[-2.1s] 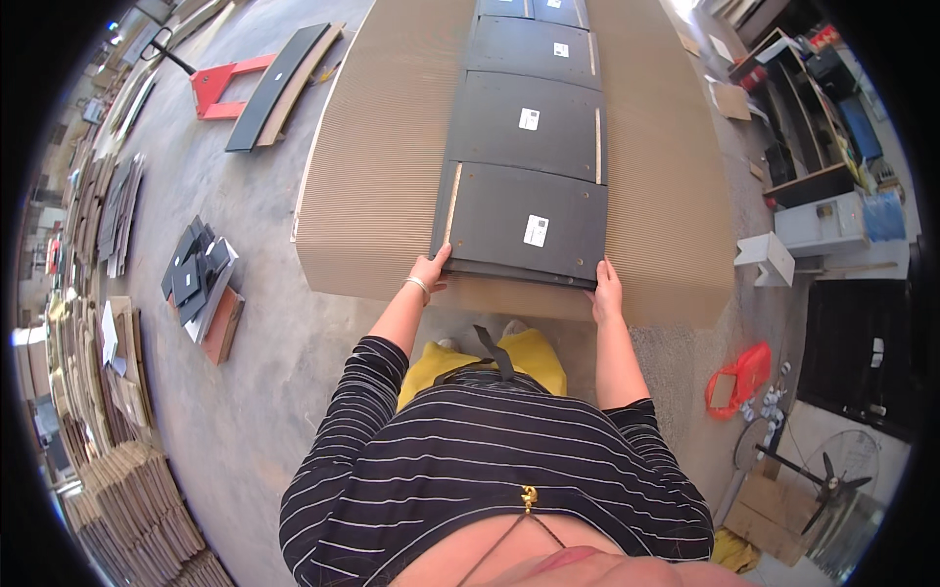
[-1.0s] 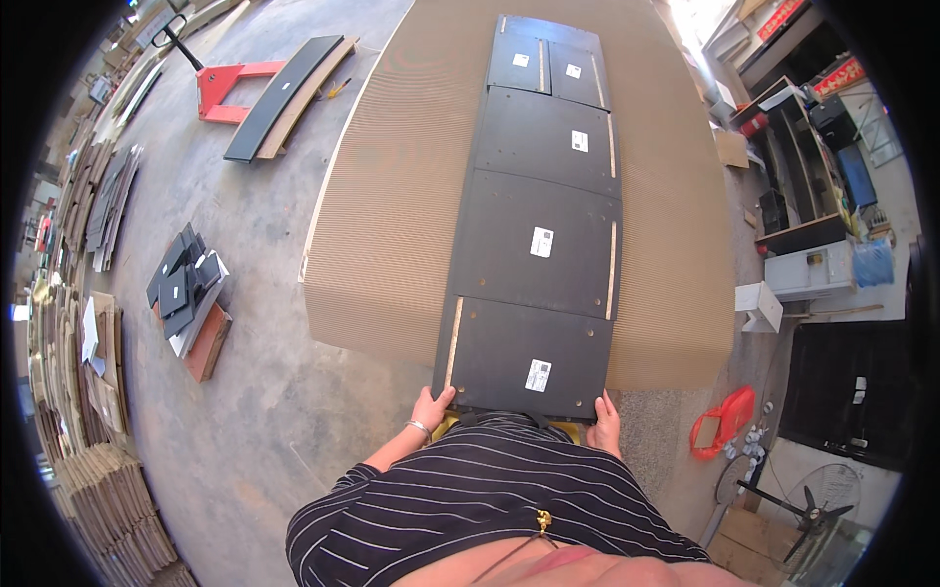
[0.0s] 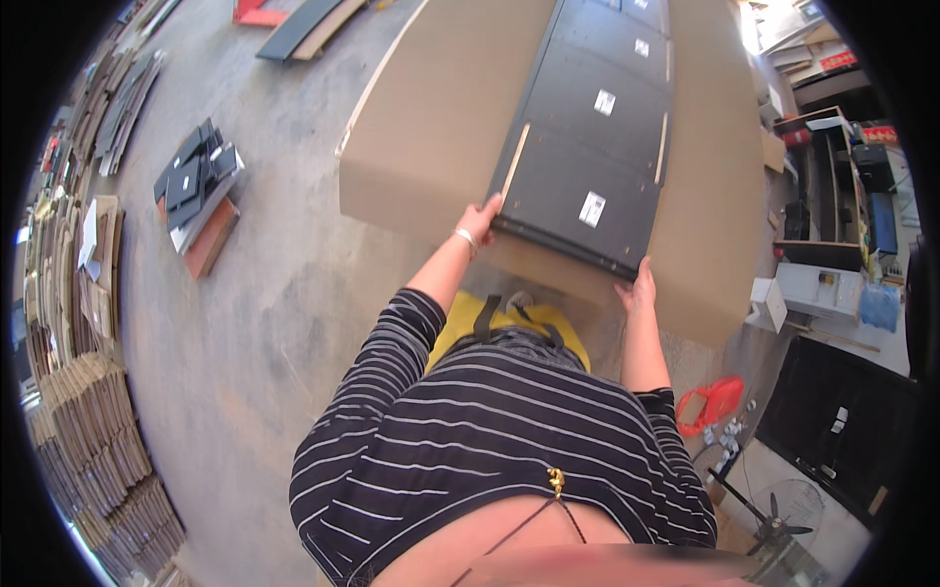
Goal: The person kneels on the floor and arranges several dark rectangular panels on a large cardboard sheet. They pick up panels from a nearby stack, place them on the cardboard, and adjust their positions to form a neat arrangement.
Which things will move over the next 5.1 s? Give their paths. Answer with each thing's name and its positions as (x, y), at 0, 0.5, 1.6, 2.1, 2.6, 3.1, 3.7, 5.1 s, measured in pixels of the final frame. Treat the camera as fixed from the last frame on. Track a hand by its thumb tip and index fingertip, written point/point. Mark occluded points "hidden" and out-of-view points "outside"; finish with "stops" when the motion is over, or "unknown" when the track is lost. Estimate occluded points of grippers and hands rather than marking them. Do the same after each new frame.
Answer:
stack of dark labelled panels: (602, 103) (587, 143) stops
large corrugated cardboard sheet: (463, 95) (464, 129) (454, 119) (435, 171) (434, 157) (456, 98) (456, 80) outside
left hand: (496, 200)/(483, 214) (472, 245)/(480, 248) (458, 283)/(462, 300) (442, 319)/(445, 335) (446, 276)/(459, 289) (435, 318)/(441, 326) (436, 316)/(442, 325) (273, 249)/(285, 247)
right hand: (644, 258)/(639, 259) (617, 273)/(604, 276) (574, 336)/(567, 332) (565, 371)/(553, 370) (582, 321)/(567, 324) (519, 324)/(511, 323) (518, 310)/(510, 308) (361, 219)/(373, 193)

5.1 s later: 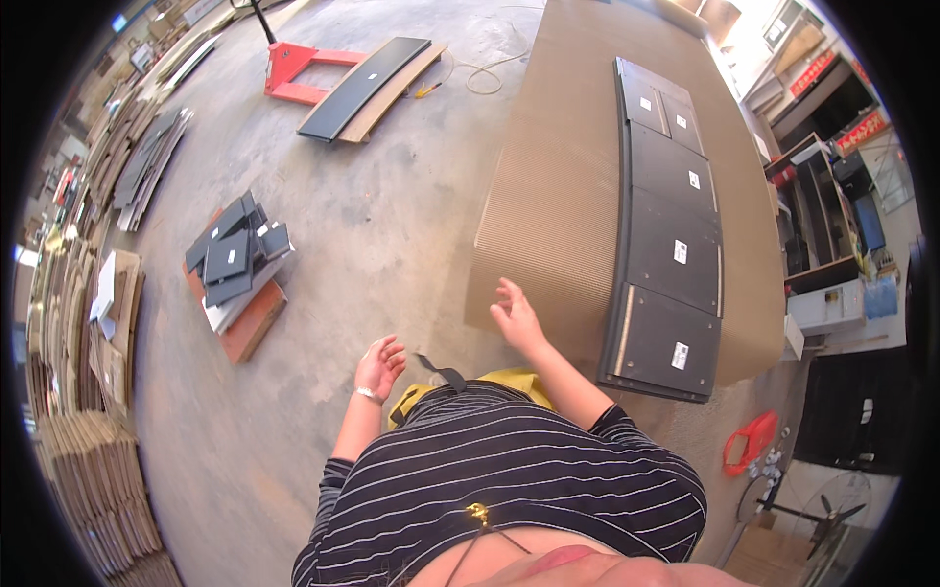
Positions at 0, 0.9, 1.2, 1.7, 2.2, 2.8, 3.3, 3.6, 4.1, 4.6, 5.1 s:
small dark rectangular panel: hidden hidden outside outside outside outside outside outside (595, 7) (596, 12) (602, 40)
small dark rectangular panel: hidden hidden hidden hidden hidden hidden hidden hidden hidden (596, 19) (606, 43)
left hand: (385, 339)/(396, 337) (297, 278)/(299, 283) (325, 209)/(328, 214) (397, 85)/(397, 90) (412, 110)/(413, 118) (438, 56)/(437, 61) (501, 40)/(496, 43) (538, 21)/(530, 22) (580, 4)/(571, 1) (588, 12)/(577, 8) (579, 39)/(577, 43)
right hand: (497, 309)/(506, 283) (385, 166)/(385, 163) (437, 162)/(440, 162) (515, 144)/(511, 147) (571, 47)/(571, 50) (570, 62)/(575, 60) (567, 64)/(571, 59) (562, 67)/(568, 60) (582, 66)/(577, 73) (594, 17)/(600, 26) (593, 55)/(599, 65)

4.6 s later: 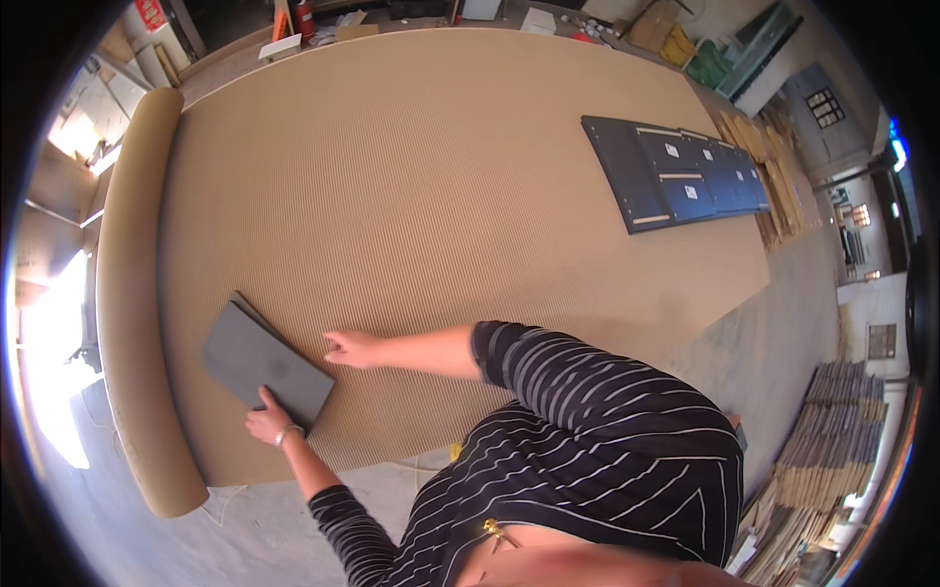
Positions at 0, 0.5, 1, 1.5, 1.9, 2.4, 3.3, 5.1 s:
small dark rectangular panel: (266, 367) (492, 302) (639, 297) (628, 193) (631, 171) (634, 177) hidden hidden
small dark rectangular panel: (273, 360) (491, 292) (632, 291) (645, 291) (645, 291) (645, 291) hidden hidden
left hand: (263, 387)/(258, 414) (495, 349)/(477, 352) (631, 331)/(619, 338) (606, 231)/(581, 211) (611, 215)/(589, 195) (570, 246)/(550, 227) (283, 441)/(254, 445) (366, 485)/(349, 480)
right hand: (330, 360)/(331, 338) (527, 306)/(529, 290) (661, 305)/(657, 297) (642, 215)/(637, 212) (629, 214)/(627, 204) (628, 246)/(625, 236) (415, 399)/(388, 380) (390, 426)/(346, 390)

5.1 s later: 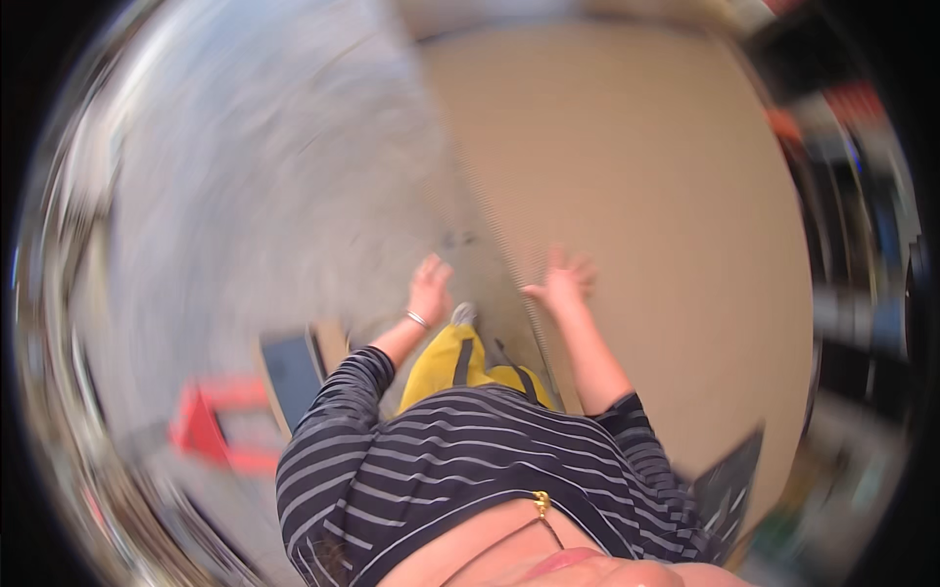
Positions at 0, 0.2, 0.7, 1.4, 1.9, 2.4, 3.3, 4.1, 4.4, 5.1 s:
bundle of long dark panels: (294, 374) (294, 374) (294, 374) (294, 374) (338, 442) (353, 439) (359, 447) (384, 422) (374, 433) (315, 504)
left hand: (438, 267)/(441, 247) (394, 432)/(391, 434) (426, 484)/(424, 480) (399, 509)/(402, 505) (384, 452)/(386, 445) (404, 453)/(413, 442) (405, 459)/(416, 448) (421, 461)/(425, 444) (418, 471)/(420, 454) (362, 516)/(366, 495)
right hand: (531, 293)/(563, 247) (536, 264)/(567, 221) (487, 367)/(478, 353) (381, 450)/(380, 440) (312, 431)/(299, 431) (329, 441)/(315, 438) (333, 444)/(318, 436) (336, 402)/(322, 397) (330, 407)/(315, 396) (311, 457)/(312, 428)

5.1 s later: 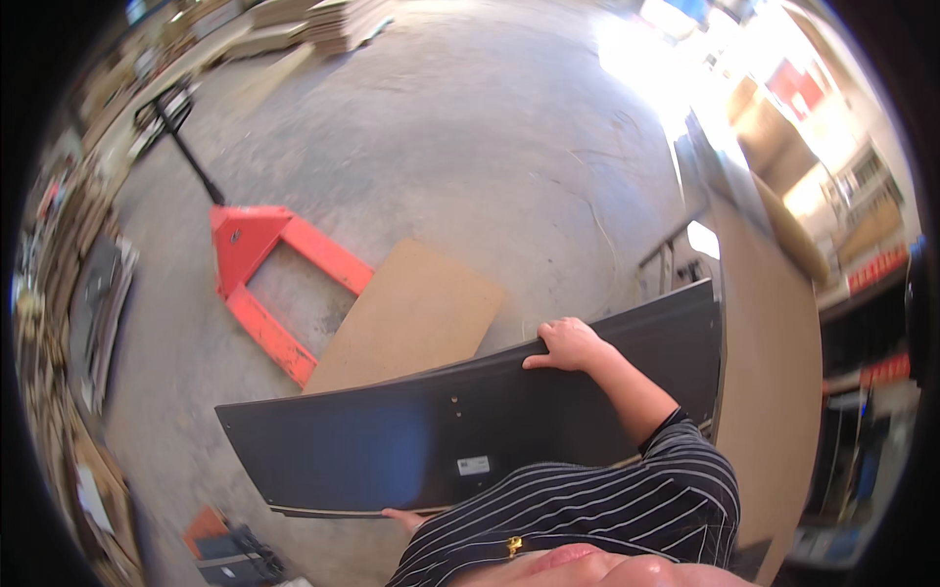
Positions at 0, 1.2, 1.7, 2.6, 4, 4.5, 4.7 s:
bundle of long dark panels: (470, 426) (679, 451) (741, 369) (715, 387) (763, 403) (770, 403) (770, 387)
left hand: (374, 511)/(392, 495) (566, 332)/(563, 361) (660, 280)/(646, 309) (648, 263)/(634, 284) (708, 276)/(695, 284) (729, 282)/(718, 290) (731, 288)/(717, 293)
right hand: (526, 367)/(552, 342) (711, 514)/(713, 532) (749, 449)/(745, 474) (731, 421)/(723, 440) (703, 494)/(689, 485) (713, 491)/(699, 485) (693, 576)/(687, 578)

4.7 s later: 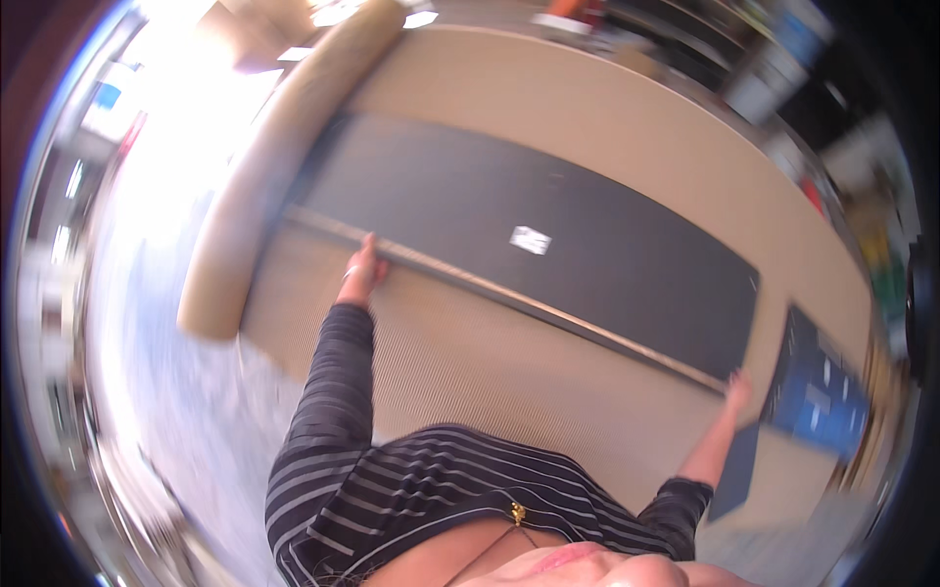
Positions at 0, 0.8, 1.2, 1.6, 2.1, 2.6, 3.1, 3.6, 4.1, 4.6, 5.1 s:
bundle of long dark panels: (543, 227) (535, 227) (552, 244) (560, 241) (563, 244) (547, 238) (499, 220) (514, 212) (543, 234) (538, 240) (531, 246)
left hand: (371, 233)/(378, 258) (373, 235)/(383, 261) (362, 236)/(369, 255) (346, 235)/(358, 257) (346, 234)/(355, 256) (357, 234)/(368, 253) (332, 226)/(341, 240) (294, 217)/(296, 221) (271, 222)/(274, 228) (277, 222)/(274, 226) (283, 227)/(279, 229)
right hand: (733, 368)/(732, 364) (742, 362)/(740, 370) (732, 363)/(725, 372) (724, 344)/(720, 354) (723, 352)/(718, 361) (728, 355)/(734, 357) (604, 305)/(623, 287) (621, 307)/(637, 295) (717, 364)/(730, 377) (726, 368)/(724, 382) (718, 371)/(724, 388)

